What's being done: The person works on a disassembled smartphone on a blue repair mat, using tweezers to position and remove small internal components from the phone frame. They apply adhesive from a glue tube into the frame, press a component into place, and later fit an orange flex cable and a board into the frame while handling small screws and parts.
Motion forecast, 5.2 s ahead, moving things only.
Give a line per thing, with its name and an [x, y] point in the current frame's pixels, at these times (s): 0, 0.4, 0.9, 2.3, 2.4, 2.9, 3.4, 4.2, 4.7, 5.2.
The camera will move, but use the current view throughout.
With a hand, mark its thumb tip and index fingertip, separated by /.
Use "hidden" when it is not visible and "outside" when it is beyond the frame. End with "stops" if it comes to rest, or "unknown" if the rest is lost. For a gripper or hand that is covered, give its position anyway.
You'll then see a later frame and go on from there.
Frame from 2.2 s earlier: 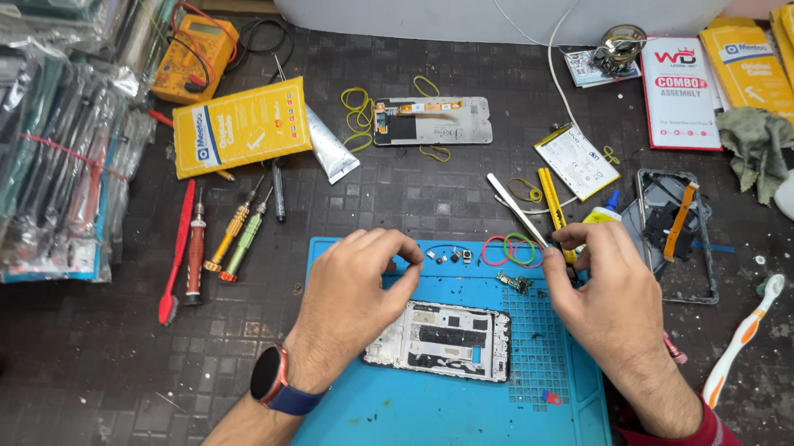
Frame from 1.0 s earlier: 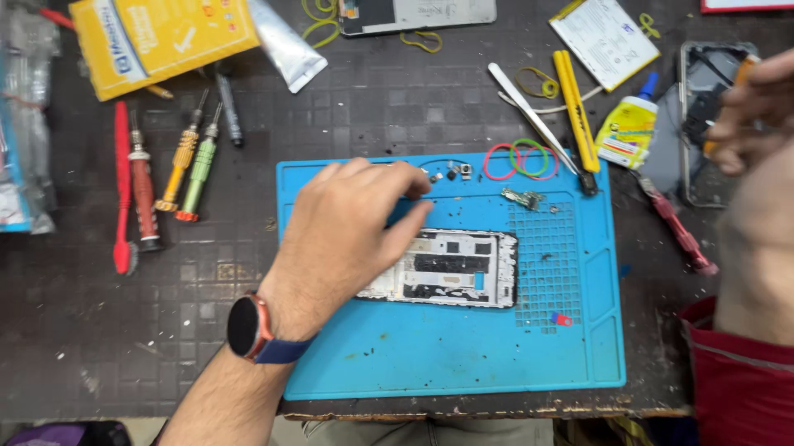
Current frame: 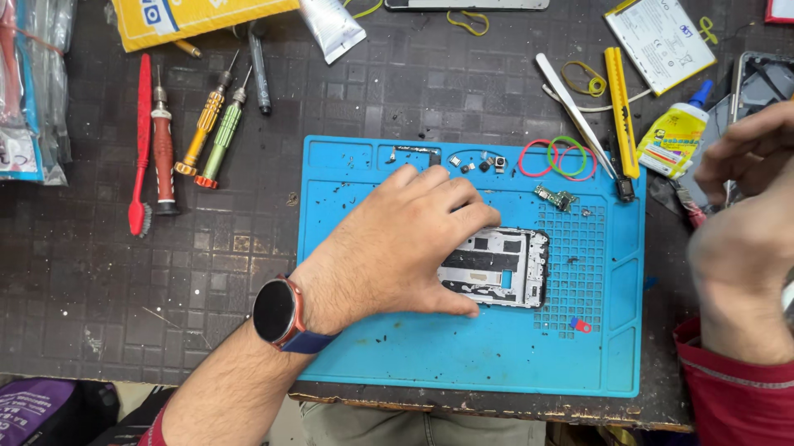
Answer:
yellow Meetoo box: [202, 16] [202, 16] [150, 23] hidden hidden hidden hidden [98, 22] stops
yellow glue tube: [671, 140] [671, 140] [671, 140] [671, 140] [671, 140] [671, 140] [671, 140] [671, 140] [668, 133] [709, 143]
left hand: [472, 319]/[490, 226] [371, 121]/[337, 87] [310, 81]/[232, 18] [178, 46]/[44, 7] [166, 47]/[29, 20] [100, 37]/outside [148, 18]/outside [446, 169]/[448, 154] [464, 199]/[465, 180] [466, 207]/[468, 191]
right hand: outside/[733, 170] [778, 179]/[702, 172] [777, 169]/[702, 168] [750, 154]/[700, 168] [752, 155]/[701, 168] [777, 160]/[707, 172] [783, 169]/[703, 178] [685, 138]/[719, 131] [647, 131]/[698, 124] [673, 124]/[726, 103]

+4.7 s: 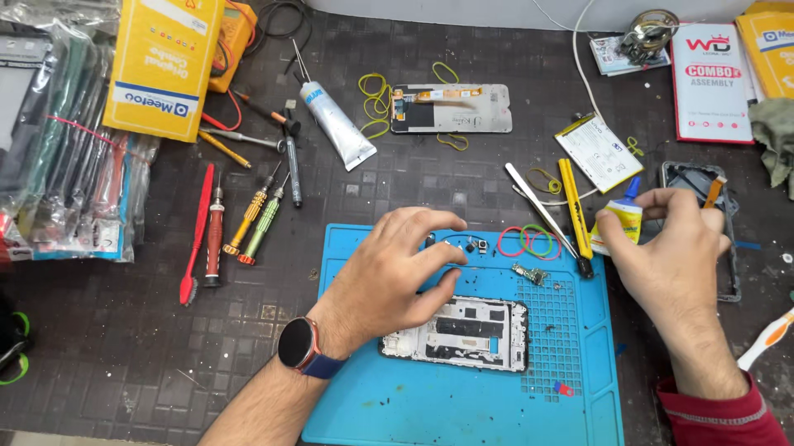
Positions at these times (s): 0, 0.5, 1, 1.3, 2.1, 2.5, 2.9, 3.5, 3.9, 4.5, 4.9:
yellow glue tube: [619, 223] [635, 234] [558, 269] [541, 278] [525, 296] [531, 312] [520, 320] [523, 309] [522, 305] [519, 303] [538, 291]
blue glue cap: [631, 190] [618, 193] [513, 262] [488, 295] [479, 296] [489, 317] [483, 308] stops
left hand: [454, 277]/[453, 262] [456, 283]/[457, 270] [476, 307]/[469, 273] [484, 317]/[477, 277] [477, 308]/[466, 296] [484, 324]/[469, 318] [482, 311]/[463, 307] [482, 305]/[461, 302] [482, 304]/[450, 316] [479, 303]/[449, 314] [479, 300]/[455, 320]
right hand: [605, 220]/[645, 214] [615, 218]/[646, 204] [563, 267]/[567, 257] [541, 281]/[539, 269] [531, 296]/[545, 286] [534, 314]/[556, 320] [518, 334]/[530, 303] [526, 315]/[544, 310] [534, 325]/[550, 325] [529, 314]/[536, 300] [546, 298]/[558, 312]

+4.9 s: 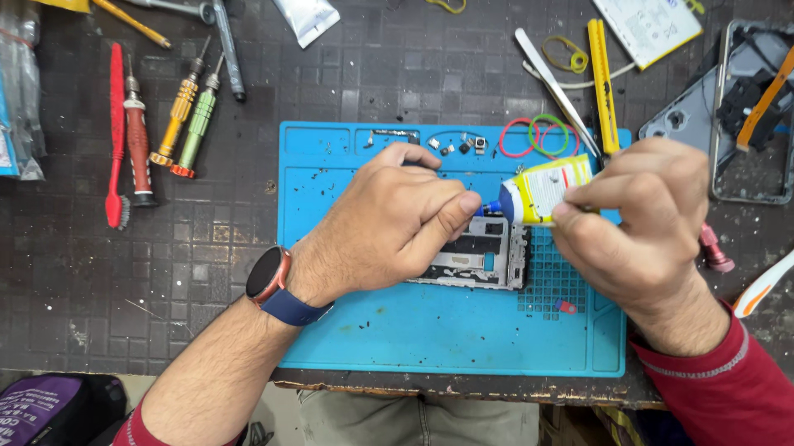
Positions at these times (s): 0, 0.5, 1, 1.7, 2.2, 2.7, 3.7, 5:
yellow glue tube: [547, 192] [547, 191] [620, 153] [612, 160] [597, 198] [565, 213] [550, 223] [551, 217]
blue glue cap: [480, 209] [476, 207] [445, 172] [461, 198] [461, 199] [462, 202] stops
left hand: [472, 206]/[443, 231] [470, 206]/[434, 221] [442, 176]/[422, 188] [470, 214]/[456, 196] [469, 215]/[452, 192] [467, 221]/[451, 200] [472, 231]/[453, 209] [468, 221]/[453, 203]
right hand: [555, 201]/[570, 217] [552, 198]/[585, 203] [601, 154]/[656, 174] [586, 180]/[620, 154] [588, 199]/[600, 179] [570, 217]/[553, 192] [558, 239]/[537, 207] [555, 222]/[539, 198]

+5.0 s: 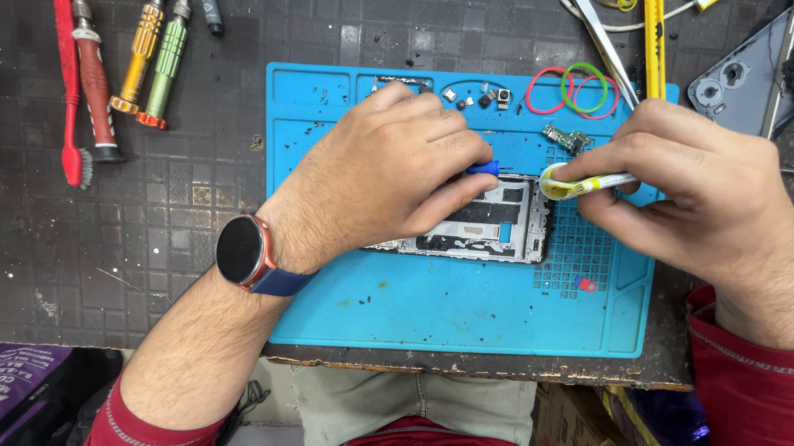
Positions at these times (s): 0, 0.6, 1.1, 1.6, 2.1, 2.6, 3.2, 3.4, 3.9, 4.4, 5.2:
yellow glue tube: [581, 185] [594, 183] [580, 184] [580, 185] [592, 189] [588, 185] [577, 187] [596, 184] [590, 188] [578, 186] [659, 130]
blue glue cap: [484, 168] [484, 170] [483, 170] [487, 180] [485, 179] [485, 179] [485, 179] [486, 179] [484, 178] [484, 179] [492, 153]
left hand: [487, 187]/[470, 166] [486, 188]/[469, 168] [485, 189]/[471, 169] [484, 200]/[476, 174] [484, 196]/[470, 173] [480, 194]/[469, 174] [483, 194]/[470, 174] [482, 194]/[470, 174] [482, 194]/[468, 173] [480, 195]/[471, 175] [492, 172]/[482, 151]
right hand: [584, 190]/[570, 162] [594, 186]/[582, 159] [580, 190]/[572, 163] [587, 185]/[574, 162] [591, 189]/[586, 167] [590, 184]/[578, 162] [589, 187]/[580, 166] [593, 185]/[589, 163] [591, 185]/[583, 163] [602, 190]/[593, 168] [640, 124]/[676, 125]

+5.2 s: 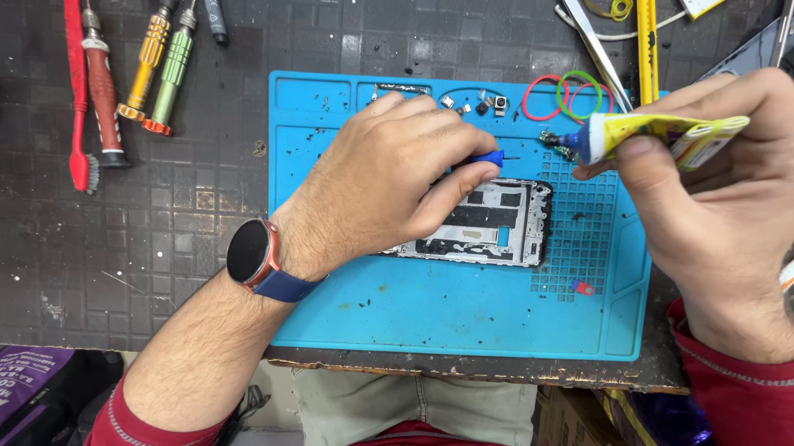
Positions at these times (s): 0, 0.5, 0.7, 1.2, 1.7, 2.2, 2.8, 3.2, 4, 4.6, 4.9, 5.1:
yellow glue tube: [651, 136] [609, 154] [595, 160] [546, 174] [548, 172] [526, 182] outside outside stops
blue glue cap: [489, 159] [489, 159] [491, 165] [496, 169] [498, 168] [365, 88] outside outside stops
small round silver component: hidden hidden hidden hidden hidden hidden [437, 121] hidden hidden [515, 211] [531, 192] [575, 144]
left hand: [490, 177]/[480, 157] [491, 180]/[478, 158] [490, 186]/[481, 163] [481, 188]/[480, 170] [489, 192]/[485, 167] [498, 199]/[505, 143] outside [445, 117]/[436, 71] [462, 157]/[459, 139] [499, 219]/[504, 219] [492, 204]/[489, 205] [484, 182]/[478, 169]
right hand: [633, 131]/[669, 131] [593, 148]/[628, 155] [581, 162]/[614, 158] [543, 187]/[574, 187] [540, 187]/[557, 173] [534, 199]/[551, 163] [641, 100]/[654, 102] [642, 106]/[660, 103] [613, 127]/[641, 94] [524, 207]/[504, 204] [542, 190]/[532, 185] [586, 152]/[579, 135]

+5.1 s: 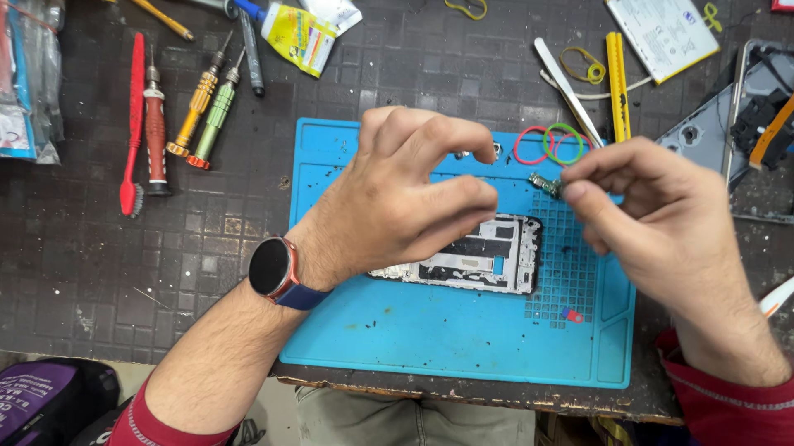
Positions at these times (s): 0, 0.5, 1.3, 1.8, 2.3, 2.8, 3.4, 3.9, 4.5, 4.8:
phone mid-frame chassis: [454, 253] [454, 253] [460, 251] [459, 252] [462, 251] [459, 250] [462, 250] [452, 220] [478, 267] [475, 274]
small green circuit board: [545, 186] [545, 186] [545, 186] [545, 186] [545, 186] [545, 186] [545, 186] [557, 183] [522, 222] [520, 231]
small round silver component: [562, 187] [527, 218] [528, 223] [530, 225] [531, 226] [533, 223] [535, 220] [527, 185] hidden hidden
left hand: [480, 218]/[475, 207] [479, 240]/[472, 216] [472, 285]/[477, 234] [474, 291]/[473, 234] [464, 304]/[475, 232] [466, 300]/[477, 229] [460, 293]/[495, 202] [455, 265]/[484, 173] [500, 303]/[504, 220] [502, 249]/[507, 215]
right hand: [571, 194]/[565, 179] [539, 223]/[536, 211] [539, 232]/[540, 218] [552, 252]/[538, 230] [559, 238]/[554, 227] [539, 242]/[543, 230] [587, 166]/[585, 157] [573, 190]/[589, 175] [533, 229]/[547, 207] [527, 247]/[553, 231]

